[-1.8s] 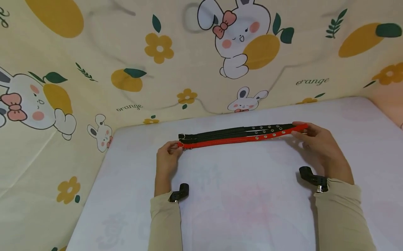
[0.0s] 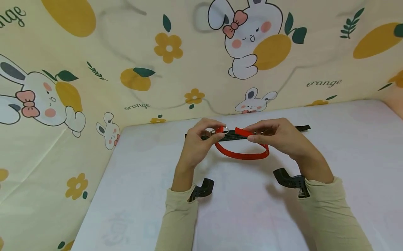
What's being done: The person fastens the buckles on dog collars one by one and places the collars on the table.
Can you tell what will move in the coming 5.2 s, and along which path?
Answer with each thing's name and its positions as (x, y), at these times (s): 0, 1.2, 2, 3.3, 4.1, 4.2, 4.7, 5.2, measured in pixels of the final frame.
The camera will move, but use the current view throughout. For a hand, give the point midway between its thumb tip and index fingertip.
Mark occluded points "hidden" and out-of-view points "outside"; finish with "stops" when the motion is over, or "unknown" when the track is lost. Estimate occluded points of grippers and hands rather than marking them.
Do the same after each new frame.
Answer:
red dog collar: (243, 156) (242, 155) (240, 153) (240, 153) (237, 156) (237, 155) (235, 151) (232, 149)
left hand: (229, 130) (232, 133) (222, 122) (235, 134) (231, 125) (231, 123) (228, 125) (232, 128)
right hand: (251, 135) (241, 137) (246, 129) (241, 134) (236, 132) (236, 131) (241, 121) (237, 123)

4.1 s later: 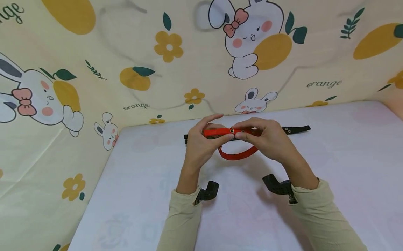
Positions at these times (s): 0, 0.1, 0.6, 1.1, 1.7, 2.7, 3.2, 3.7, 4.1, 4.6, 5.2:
red dog collar: (238, 156) (237, 155) (235, 151) (232, 149) (228, 146) (225, 146) (224, 146) (227, 144) (228, 146) (237, 148) (239, 148)
left hand: (232, 125) (231, 123) (229, 124) (232, 128) (230, 126) (229, 126) (228, 126) (229, 125) (222, 121) stops
right hand: (236, 132) (236, 131) (242, 121) (238, 123) (242, 120) (241, 130) (237, 130) (236, 121) (232, 126) (238, 126) (239, 127)

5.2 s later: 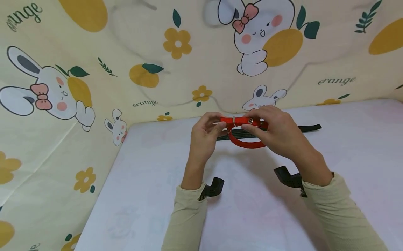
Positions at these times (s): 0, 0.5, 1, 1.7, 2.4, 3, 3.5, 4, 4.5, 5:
red dog collar: (247, 145) (245, 143) (244, 144) (244, 142) (245, 148) (246, 145) (244, 148) (241, 145) (240, 143) (238, 148)
left hand: (230, 119) (234, 125) (234, 126) (232, 125) (231, 124) (224, 120) (223, 114) (233, 119) (231, 119) (226, 116)
right hand: (247, 125) (245, 127) (245, 129) (246, 127) (244, 126) (247, 122) (248, 117) stops

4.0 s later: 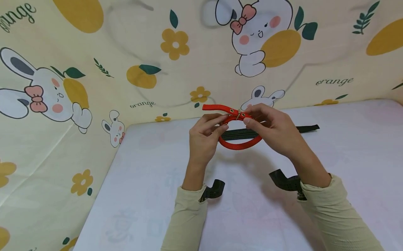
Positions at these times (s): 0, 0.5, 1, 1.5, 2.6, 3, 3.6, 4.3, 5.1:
red dog collar: (239, 146) (238, 144) (236, 149) (236, 142) (234, 135) (239, 145) (236, 136) (234, 136) (229, 140)
right hand: (246, 118) (245, 118) (246, 116) (249, 117) (250, 116) (240, 122) (242, 123) (248, 117) (244, 122)

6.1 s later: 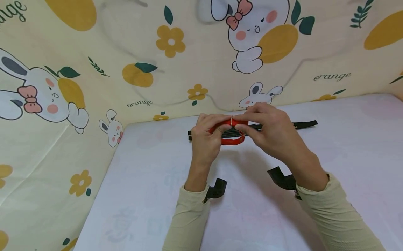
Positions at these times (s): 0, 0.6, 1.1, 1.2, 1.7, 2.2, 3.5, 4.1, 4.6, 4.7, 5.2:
red dog collar: (230, 142) (232, 145) (232, 147) (231, 145) (234, 142) (237, 142) (241, 147) (236, 148) (237, 155) (236, 156) (231, 155)
left hand: (235, 120) (232, 119) (223, 115) (221, 115) (218, 113) (223, 115) (225, 117) (215, 113) (221, 118) (221, 119) (221, 133)
right hand: (240, 126) (240, 122) (237, 123) (237, 123) (242, 117) (242, 117) (246, 119) (250, 123) (251, 132) (250, 132) (246, 132)

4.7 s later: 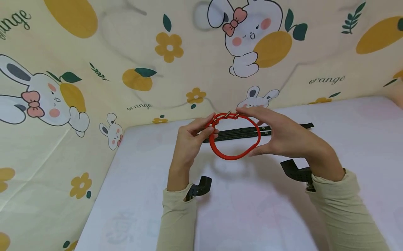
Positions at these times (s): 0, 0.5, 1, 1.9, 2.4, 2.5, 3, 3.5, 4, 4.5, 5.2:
red dog collar: (233, 158) (228, 157) (213, 161) (199, 177) stops
black dog collar: (243, 135) (243, 135) (243, 135) (243, 135) (243, 135) (243, 135) (243, 135) (251, 134) (252, 133) (251, 136) (249, 138)
left hand: (218, 122) (219, 135) (203, 142) (193, 162) (191, 142) (191, 141) (190, 140) (192, 142) (193, 140) (192, 142) (190, 142)
right hand: (246, 135) (242, 135) (228, 145) (213, 163) (253, 138) (266, 133) (312, 121) (314, 125) (307, 125) (303, 126) (298, 126)

